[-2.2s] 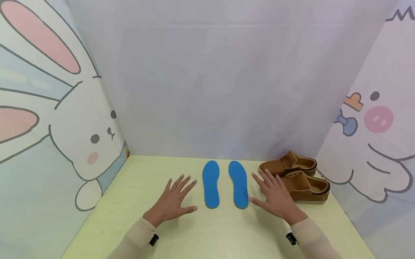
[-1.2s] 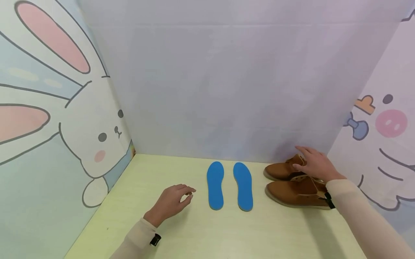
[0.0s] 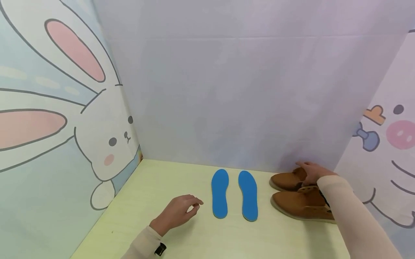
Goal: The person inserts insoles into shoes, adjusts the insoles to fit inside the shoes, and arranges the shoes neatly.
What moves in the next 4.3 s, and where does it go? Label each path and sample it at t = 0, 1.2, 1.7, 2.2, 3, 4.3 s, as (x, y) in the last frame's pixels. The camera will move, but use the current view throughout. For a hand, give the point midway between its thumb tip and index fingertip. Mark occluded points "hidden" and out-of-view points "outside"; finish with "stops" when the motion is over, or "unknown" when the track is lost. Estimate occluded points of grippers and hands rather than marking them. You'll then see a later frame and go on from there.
brown leather shoe: (298, 179) (297, 180) (298, 171) (287, 166) (257, 193) (238, 229)
right hand: (303, 177) (301, 180) (300, 171) (287, 165) (258, 193) (240, 233)

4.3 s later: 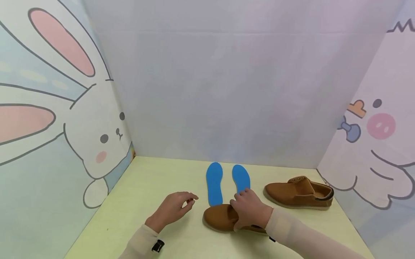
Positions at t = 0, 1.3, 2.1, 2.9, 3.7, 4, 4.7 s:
left hand: (195, 204) (245, 204) (222, 204) (228, 209) (234, 223) (238, 220) (239, 216)
right hand: (236, 223) (253, 217) (253, 217) (252, 216) (252, 215) (253, 211) (249, 205)

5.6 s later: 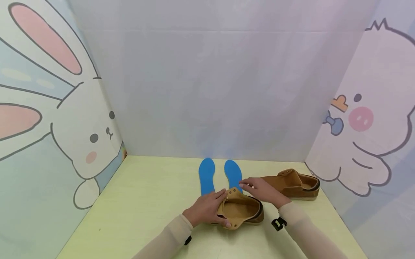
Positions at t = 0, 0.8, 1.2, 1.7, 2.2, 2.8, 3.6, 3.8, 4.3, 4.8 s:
blue insole: (235, 181) (235, 181) (235, 180) (238, 179) (238, 177) (241, 171) (236, 154) (237, 156) (252, 167) (254, 185)
right hand: (240, 187) (235, 174) (233, 177) (236, 180) (237, 180) (240, 172) (238, 159) (237, 161) (253, 170) (264, 189)

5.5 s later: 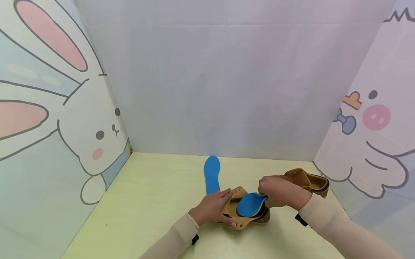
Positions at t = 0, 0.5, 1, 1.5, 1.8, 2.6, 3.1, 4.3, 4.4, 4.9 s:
blue insole: (259, 200) (257, 201) (253, 203) (251, 203) (250, 203) (248, 203) (247, 204) (243, 206) (243, 206) (238, 207)
right hand: (269, 203) (265, 204) (260, 203) (257, 204) (257, 204) (252, 204) (250, 204) (246, 207) (245, 207) (242, 211)

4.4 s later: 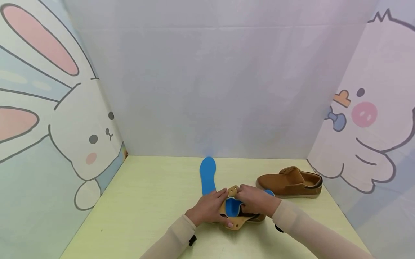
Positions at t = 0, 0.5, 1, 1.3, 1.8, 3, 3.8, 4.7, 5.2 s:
blue insole: (239, 206) (233, 207) (232, 208) (231, 208) (228, 208) (229, 209) (232, 208) (235, 208) (237, 209)
right hand: (241, 207) (238, 211) (232, 212) (230, 212) (231, 214) (231, 214) (239, 219) (248, 217) (252, 217)

